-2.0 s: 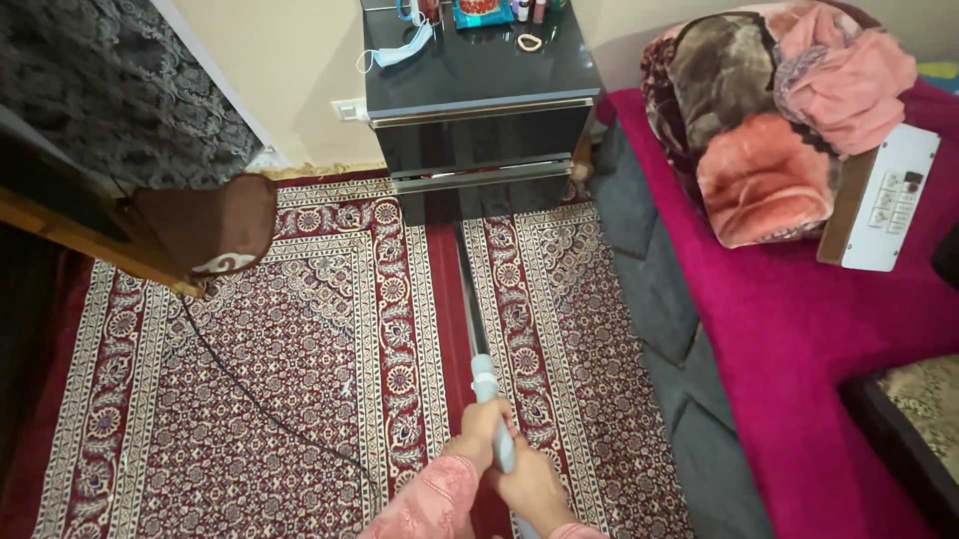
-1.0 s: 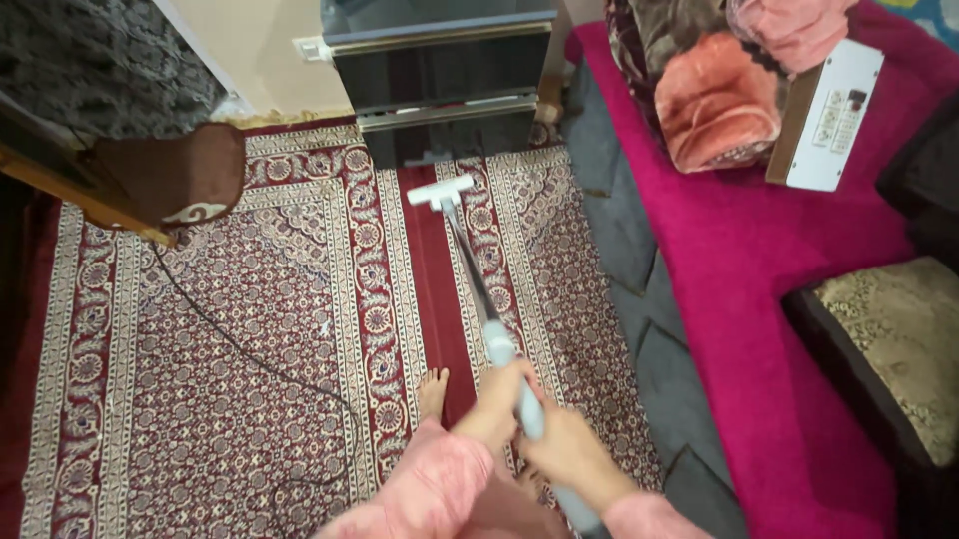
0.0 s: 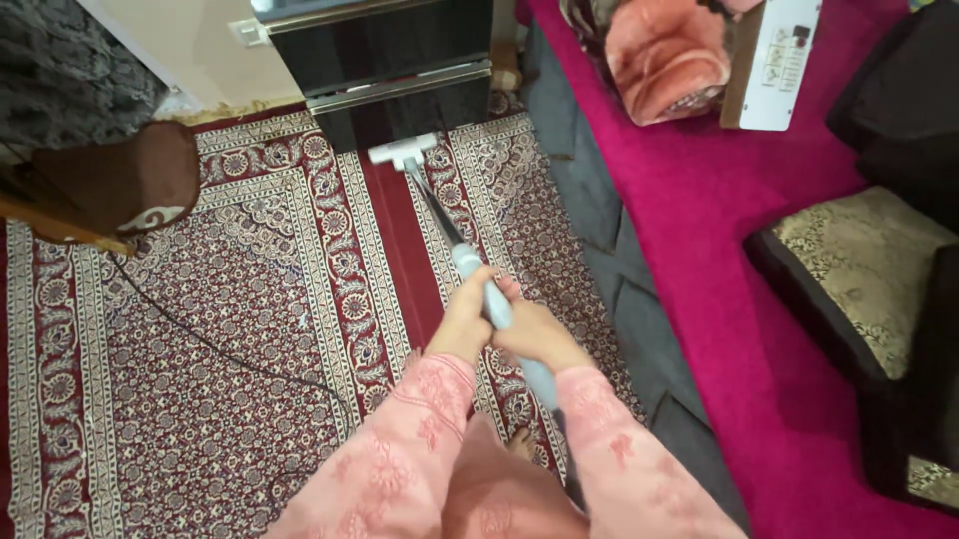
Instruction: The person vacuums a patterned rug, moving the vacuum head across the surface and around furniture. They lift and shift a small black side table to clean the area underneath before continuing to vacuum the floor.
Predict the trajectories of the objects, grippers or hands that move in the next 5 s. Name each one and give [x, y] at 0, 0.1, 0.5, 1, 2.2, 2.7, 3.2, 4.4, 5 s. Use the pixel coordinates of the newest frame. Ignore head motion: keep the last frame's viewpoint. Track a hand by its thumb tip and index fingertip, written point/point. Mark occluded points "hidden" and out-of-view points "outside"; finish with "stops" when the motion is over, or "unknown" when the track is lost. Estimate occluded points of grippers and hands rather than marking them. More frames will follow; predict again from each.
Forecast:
vacuum cleaner wand with grey handle and white head: [463, 253] [478, 262] [498, 270] [451, 220] [532, 306] [487, 262] [533, 283] [480, 263] [475, 250]
left hand: [493, 264]/[496, 269] [513, 275]/[513, 279] [548, 279]/[537, 286] [477, 239]/[471, 241] [586, 330]/[581, 338] [524, 286]/[518, 290] [582, 304]/[576, 311] [521, 315]/[517, 317] [495, 306]/[488, 311]
right hand: [497, 337]/[495, 327] [518, 348]/[526, 339] [547, 359]/[552, 350] [478, 294]/[486, 282] [581, 408]/[591, 398] [523, 340]/[532, 324] [589, 371]/[593, 363] [497, 365]/[514, 359] [471, 390]/[519, 360]

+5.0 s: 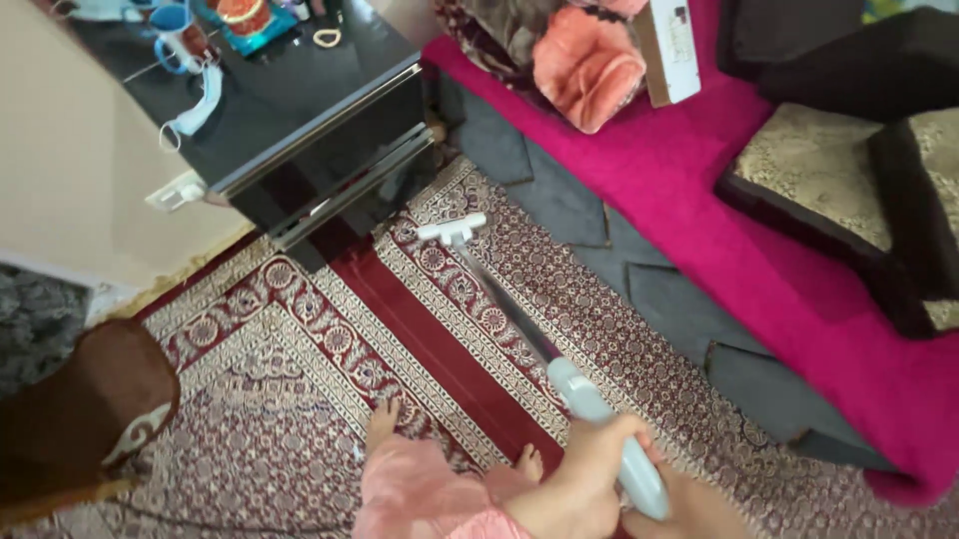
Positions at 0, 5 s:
small black side table: [270, 120] [386, 134]
left hand: [643, 429]/[639, 438] [326, 233]/[327, 225]

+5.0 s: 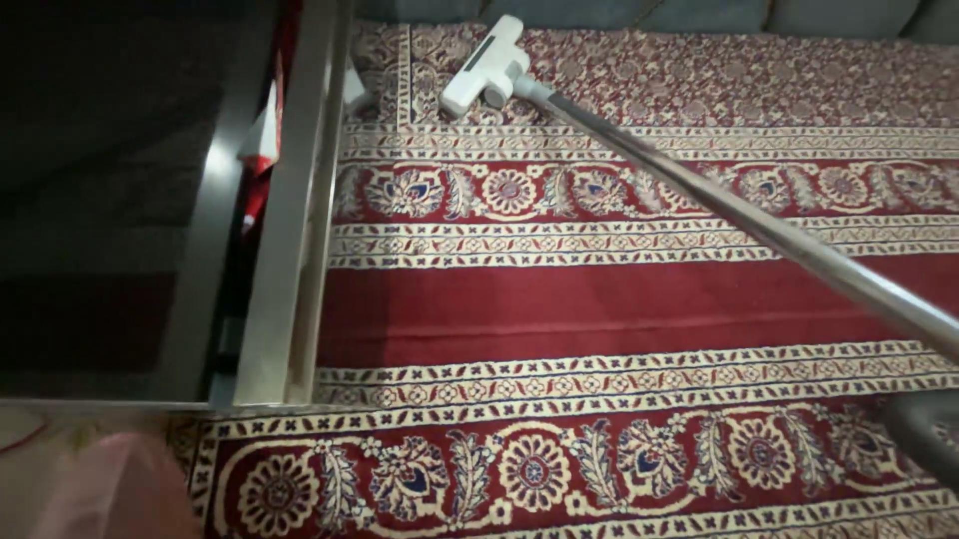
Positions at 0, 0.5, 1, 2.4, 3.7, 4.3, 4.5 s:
small black side table: [157, 202] [83, 135] stops
left hand: [179, 415]/[170, 402] outside/[231, 533] [715, 395]/[584, 421] unknown

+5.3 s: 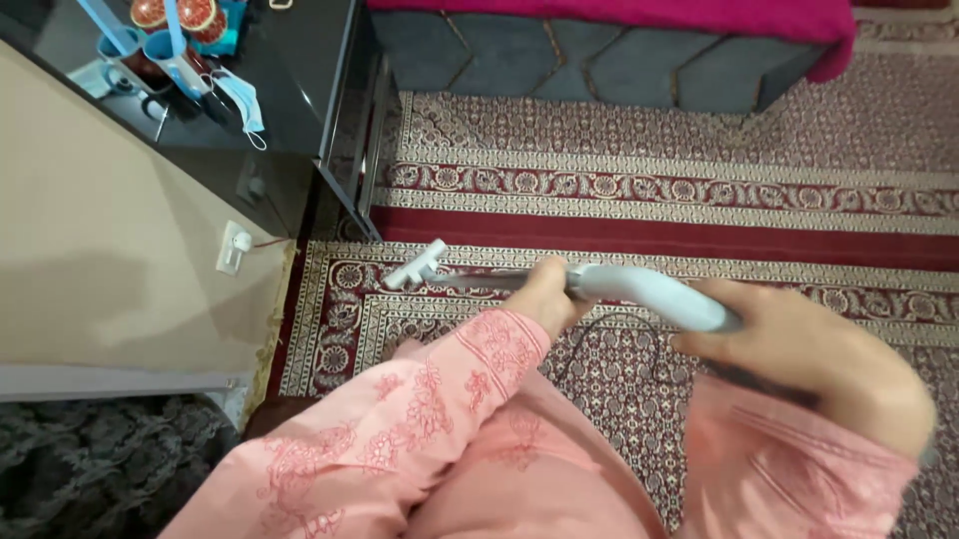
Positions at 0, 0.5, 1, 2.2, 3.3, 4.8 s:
vacuum cleaner wand with grey handle and white head: [577, 279] [576, 222] [471, 138] [433, 180] [515, 257] [621, 320]
left hand: [564, 256]/[576, 263] [588, 201]/[589, 208] [469, 132]/[476, 144] [447, 193]/[446, 203] [521, 236]/[522, 250] [638, 295]/[632, 307]
right hand: [676, 347]/[686, 297] [654, 288]/[690, 266] [469, 193]/[487, 181] [414, 198]/[412, 233] [531, 287]/[548, 318] [706, 368]/[713, 392]

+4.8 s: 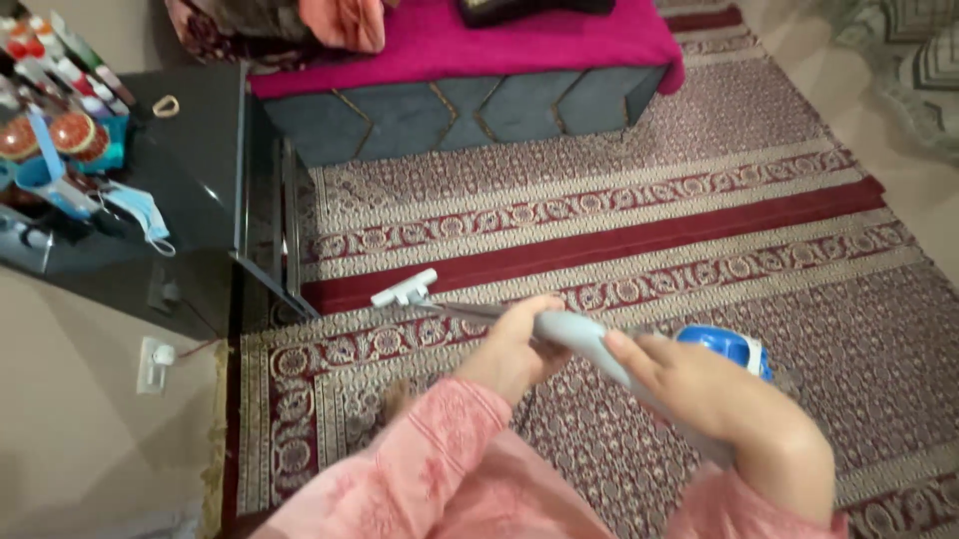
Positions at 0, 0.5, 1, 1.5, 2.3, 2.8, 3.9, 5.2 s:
vacuum cleaner wand with grey handle and white head: [542, 323] [460, 233] [419, 229] [419, 260] [496, 321] [514, 350] [556, 338] [582, 356]
left hand: [554, 298]/[554, 310] [459, 224]/[464, 229] [420, 232]/[432, 246] [431, 260]/[432, 272] [497, 306]/[497, 317] [511, 330]/[514, 339] [552, 312]/[564, 326] [577, 326]/[592, 343]
right hand: [611, 343]/[629, 363] [472, 278]/[503, 289] [422, 260]/[425, 275] [420, 294]/[426, 308] [535, 371]/[528, 376] [564, 405]/[566, 402] [622, 390]/[637, 385] [659, 403]/[682, 415]

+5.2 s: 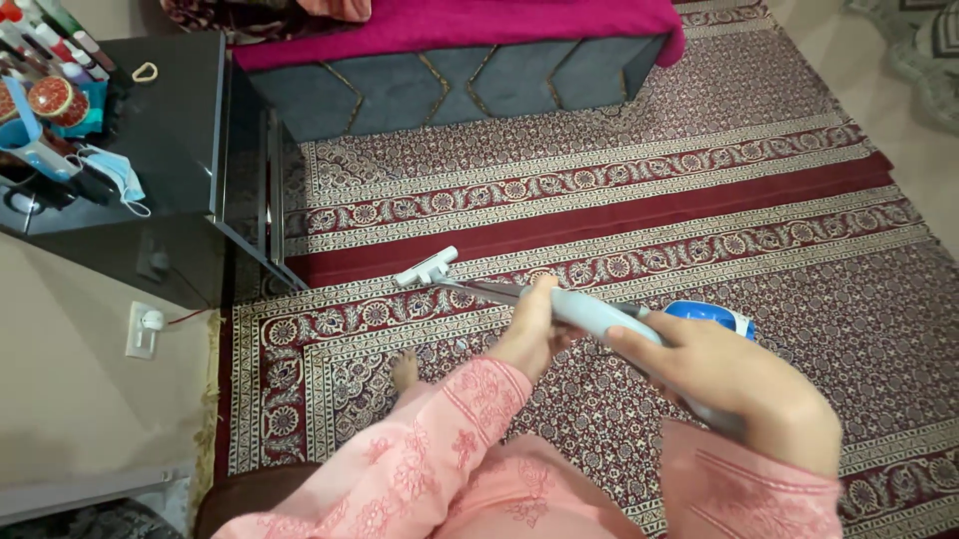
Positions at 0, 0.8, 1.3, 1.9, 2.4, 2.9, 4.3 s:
vacuum cleaner wand with grey handle and white head: [550, 301] [440, 175] [433, 199] [443, 218] [487, 281] [523, 315] [504, 205]
left hand: [550, 276]/[567, 294] [455, 182]/[458, 192] [445, 217]/[447, 224] [450, 234]/[451, 243] [497, 285]/[496, 288] [536, 306]/[535, 307] [525, 216]/[530, 227]
right hand: [612, 335]/[641, 352] [456, 218]/[478, 238] [444, 228]/[444, 251] [455, 237]/[450, 280] [523, 307]/[527, 361] [582, 344]/[595, 410] [533, 221]/[518, 261]

